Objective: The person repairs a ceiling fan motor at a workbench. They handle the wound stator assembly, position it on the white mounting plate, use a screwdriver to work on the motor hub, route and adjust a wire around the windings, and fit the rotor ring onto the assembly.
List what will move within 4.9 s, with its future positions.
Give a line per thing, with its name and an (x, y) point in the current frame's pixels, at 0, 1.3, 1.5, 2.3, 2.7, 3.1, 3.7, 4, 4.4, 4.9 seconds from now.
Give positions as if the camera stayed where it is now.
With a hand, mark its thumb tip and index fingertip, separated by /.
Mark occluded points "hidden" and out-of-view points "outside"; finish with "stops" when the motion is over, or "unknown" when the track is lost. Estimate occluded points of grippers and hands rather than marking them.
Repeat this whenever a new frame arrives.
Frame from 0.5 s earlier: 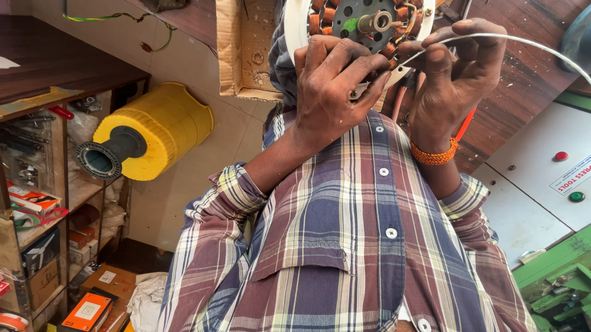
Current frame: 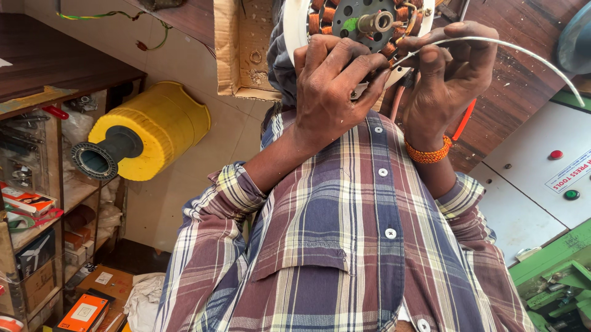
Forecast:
thin white insulation strip: (503, 42) (494, 54) (492, 54) (497, 53) (492, 54) (483, 67) (474, 70) (475, 86) (464, 97) (468, 88)
left hand: (385, 74)/(382, 62) (385, 70)/(379, 60) (385, 71)/(379, 61) (385, 70)/(380, 62) (384, 71)/(377, 62) (383, 82)/(381, 48) (379, 86)/(368, 31) (341, 67)/(282, 10) (353, 58)/(338, 9) (404, 12)/outside
right hand: (429, 49)/(449, 33) (424, 46)/(446, 33) (427, 45)/(446, 33) (430, 46)/(448, 32) (426, 46)/(444, 34) (418, 49)/(436, 39) (402, 58)/(425, 40) (392, 68)/(410, 54) (388, 72)/(402, 63) (396, 63)/(406, 56)

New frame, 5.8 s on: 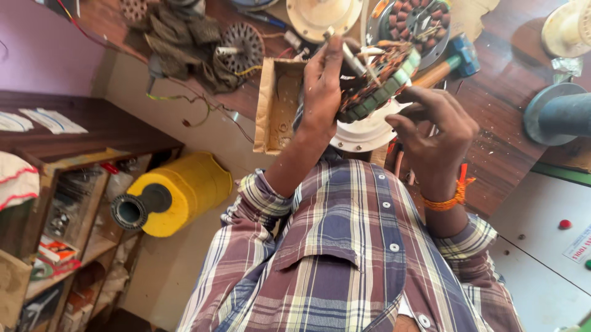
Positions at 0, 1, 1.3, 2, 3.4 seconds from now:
copper-wound stator with shaft: (377, 81) (342, 86) (346, 93) (354, 116) (341, 106)
left hand: (333, 43)/(356, 52) (295, 50)/(326, 53) (295, 61)/(323, 61) (308, 81)/(336, 83) (291, 84)/(318, 79)
right hand: (391, 111)/(408, 94) (520, 149)/(499, 149) (444, 137)/(425, 136) (446, 139)/(440, 146) (396, 135)/(402, 132)

